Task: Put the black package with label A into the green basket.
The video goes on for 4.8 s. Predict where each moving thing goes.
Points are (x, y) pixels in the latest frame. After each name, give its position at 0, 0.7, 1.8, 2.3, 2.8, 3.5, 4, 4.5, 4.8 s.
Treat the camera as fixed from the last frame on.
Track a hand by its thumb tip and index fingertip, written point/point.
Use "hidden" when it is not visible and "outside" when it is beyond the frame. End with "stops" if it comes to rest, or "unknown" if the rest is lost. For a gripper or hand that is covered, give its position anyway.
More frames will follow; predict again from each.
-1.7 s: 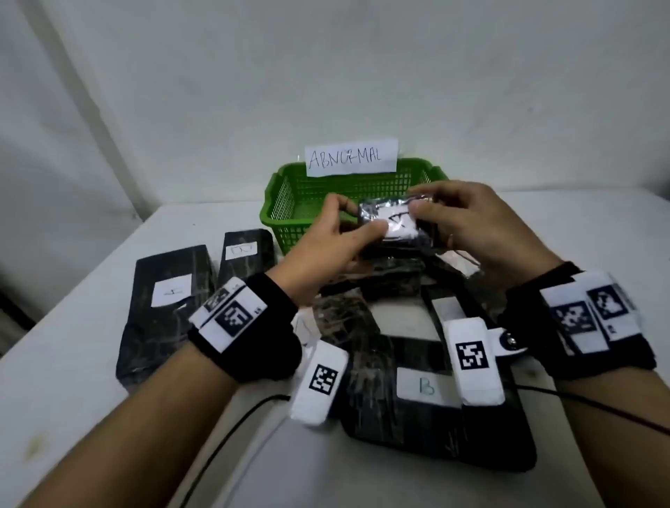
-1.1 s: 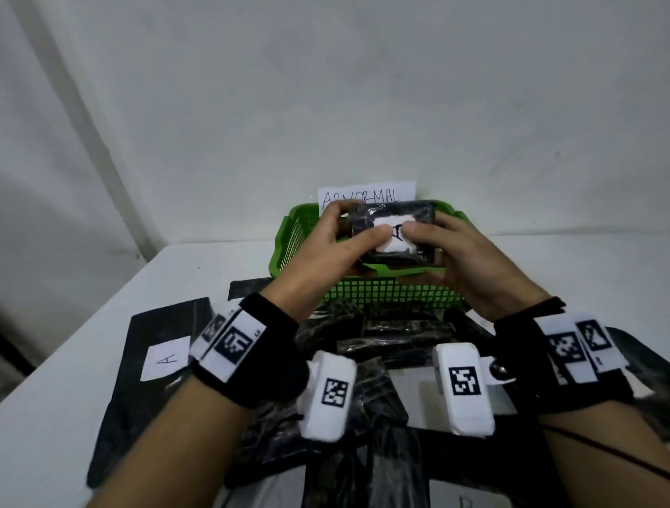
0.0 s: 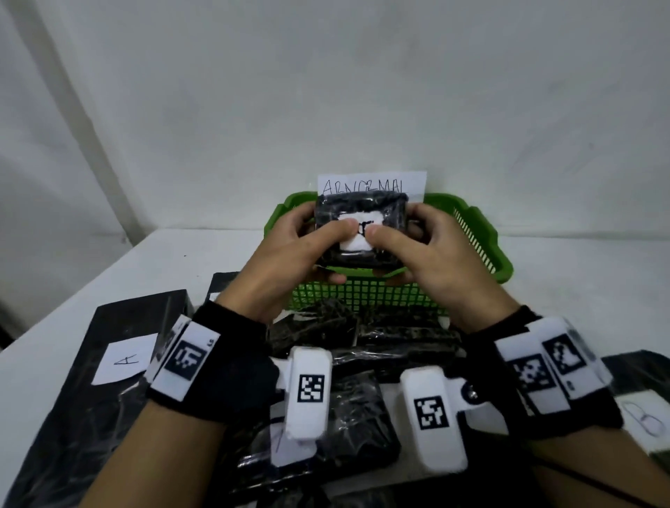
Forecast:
small black package with label A: (361, 229) (405, 228) (398, 237) (404, 240) (397, 241) (390, 221) (377, 238) (388, 234) (393, 229)
left hand: (352, 222)/(352, 213) (382, 230)/(371, 203) (384, 235)/(362, 198) (378, 228)/(376, 207) (383, 239)/(371, 196) (360, 219)/(360, 198) (357, 212)/(361, 193) (365, 217)/(372, 201) (374, 222)/(380, 206)
right hand: (364, 227)/(375, 215) (410, 235)/(409, 201) (399, 247)/(419, 205) (407, 236)/(406, 206) (408, 210)/(405, 192) (394, 229)/(412, 211) (376, 284)/(391, 184) (400, 218)/(397, 202) (391, 237)/(392, 206)

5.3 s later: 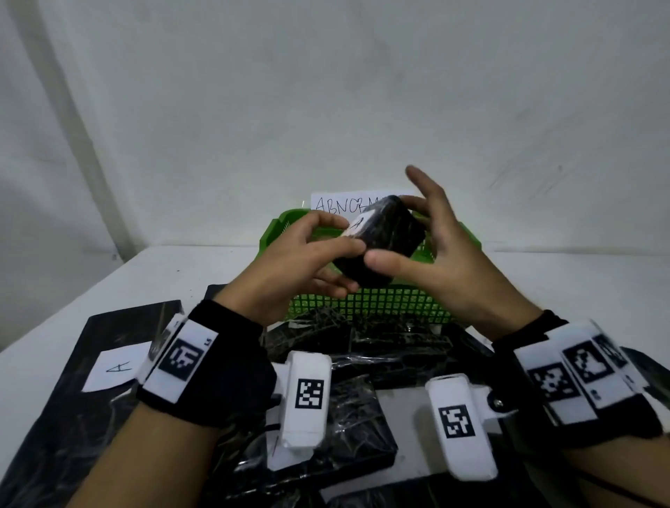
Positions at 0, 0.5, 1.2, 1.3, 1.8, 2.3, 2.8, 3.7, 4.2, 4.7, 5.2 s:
small black package with label A: (381, 240) (398, 231) (393, 237) (392, 230) (414, 228) (414, 234) (414, 230) (367, 236) (353, 159) (317, 220) (304, 239)
left hand: (364, 240)/(355, 230) (375, 228)/(381, 212) (374, 222)/(377, 214) (374, 211)/(375, 224) (394, 268)/(389, 218) (391, 252)/(385, 213) (383, 244)/(401, 190) (361, 223)/(356, 187) (251, 163)/(268, 157) (273, 203)/(287, 193) (280, 210)/(277, 217)
right hand: (366, 260)/(405, 167) (395, 251)/(419, 207) (392, 245)/(417, 190) (393, 250)/(421, 184) (405, 234)/(409, 203) (402, 230)/(409, 204) (410, 219)/(411, 208) (359, 279)/(386, 196) (366, 166)/(383, 131) (326, 231)/(317, 206) (304, 254)/(311, 231)

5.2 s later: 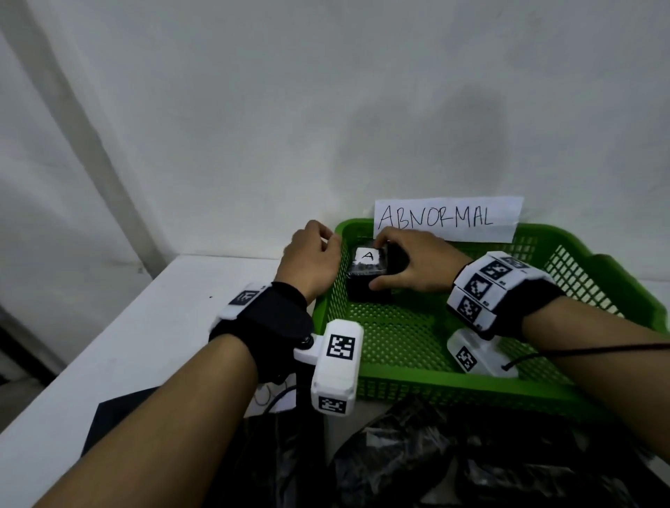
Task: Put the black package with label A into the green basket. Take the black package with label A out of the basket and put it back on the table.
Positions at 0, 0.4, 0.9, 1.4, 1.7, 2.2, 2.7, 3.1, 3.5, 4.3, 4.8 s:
long black package with label A: (115, 417) (115, 417) (115, 417) (115, 417) (233, 410) (184, 328) (431, 230) (533, 254) (486, 250) (485, 234) (539, 259)
left hand: (338, 231)/(333, 238) (343, 235)/(339, 238) (325, 220)/(341, 230) (105, 380)/(138, 387) (46, 480)/(59, 473) outside (323, 361)/(265, 281) (584, 377)/(482, 290) (512, 343)/(428, 270) (503, 349)/(435, 270) (549, 402)/(498, 307)
right hand: (368, 289)/(376, 252) (372, 300)/(372, 250) (393, 247)/(402, 222) (176, 485)/(228, 481) (169, 507)/outside outside/(110, 406) outside/(634, 270) outside outside outside outside

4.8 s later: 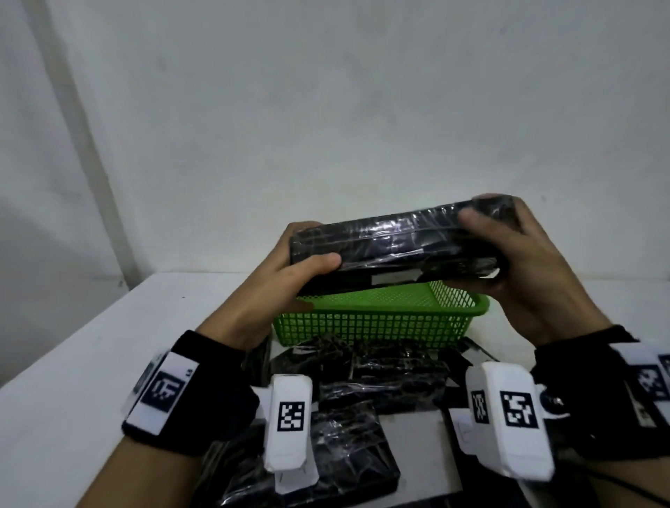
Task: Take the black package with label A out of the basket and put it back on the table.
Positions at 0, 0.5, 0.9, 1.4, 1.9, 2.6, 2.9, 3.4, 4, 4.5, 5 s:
long black package with label A: (403, 246) (395, 233) (366, 219) (376, 238) (385, 209) (385, 264) (378, 248) (394, 226) (390, 242) (377, 244) (392, 258)
left hand: (344, 253)/(334, 228) (332, 228)/(320, 216) (294, 240)/(284, 213) (316, 239)/(284, 213) (335, 201)/(327, 218) (318, 223)/(305, 238) (315, 216)/(299, 225) (305, 220)/(307, 220) (336, 247)/(316, 230) (272, 204)/(382, 242) (341, 215)/(391, 219)
right hand: (464, 222)/(470, 204) (434, 228)/(470, 208) (450, 202)/(432, 211) (412, 249)/(418, 236) (411, 253)/(464, 198) (435, 252)/(430, 224) (425, 263)/(437, 222) (427, 264)/(472, 211) (443, 243)/(471, 198) (446, 239)/(451, 222) (388, 283)/(395, 187)

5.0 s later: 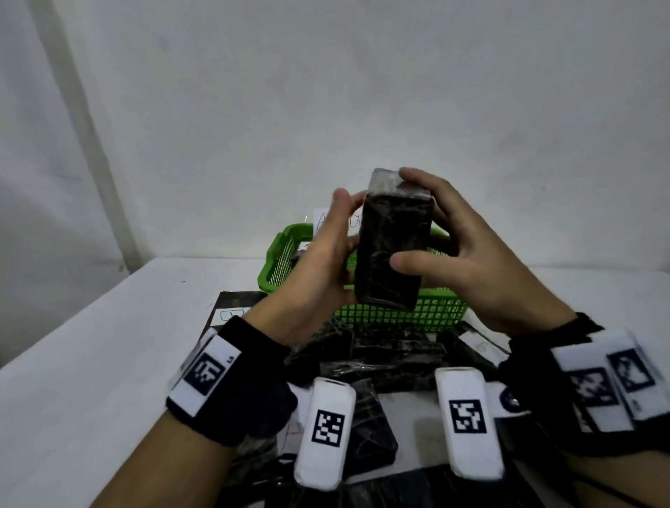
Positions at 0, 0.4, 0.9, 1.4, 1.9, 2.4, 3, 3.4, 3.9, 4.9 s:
long black package with label A: (394, 239) (376, 229) (425, 202) (433, 192) (431, 199) (379, 236) (416, 225) (407, 210) (384, 198) (394, 174)
left hand: (345, 193)/(394, 200) (362, 213)/(361, 216) (391, 265)/(392, 206) (394, 262)/(373, 207) (358, 262)/(375, 198) (349, 194)/(377, 211) (386, 271)/(385, 224) (360, 202)/(376, 192) (369, 211)/(358, 148) (403, 259)/(364, 149)
right hand: (390, 261)/(399, 167) (379, 279)/(384, 187) (406, 240)/(421, 200) (435, 214)/(419, 176) (444, 230)/(409, 183) (377, 277)/(388, 192) (408, 227)/(412, 208) (389, 264)/(469, 155) (382, 280)/(437, 147) (436, 195)/(440, 133)

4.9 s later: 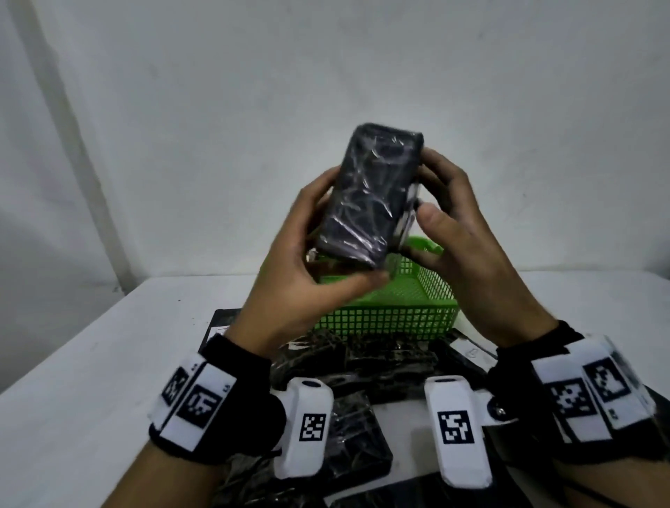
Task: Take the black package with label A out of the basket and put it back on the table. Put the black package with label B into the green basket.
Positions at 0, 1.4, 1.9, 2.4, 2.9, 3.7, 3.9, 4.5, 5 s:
long black package with label A: (372, 196) (525, 286) (484, 277) (513, 280) hidden hidden hidden hidden hidden
rounded black package with label B: (622, 402) (622, 402) (622, 402) (626, 416) (611, 321) (346, 249) (357, 257) (353, 265) (356, 270)
left hand: (384, 275)/(344, 173) (508, 271)/(510, 273) (513, 294)/(508, 291) (592, 378)/(560, 342) (525, 290)/(507, 250) (327, 254)/(308, 232) (337, 261)/(316, 238) (330, 256)/(320, 228) (315, 253)/(315, 234)
right hand: (412, 213)/(415, 154) (513, 270)/(516, 285) (483, 280)/(495, 295) (589, 367)/(598, 376) (582, 266)/(573, 247) (379, 251)/(387, 225) (391, 257)/(388, 239) (375, 262)/(388, 228) (394, 259)/(383, 245)

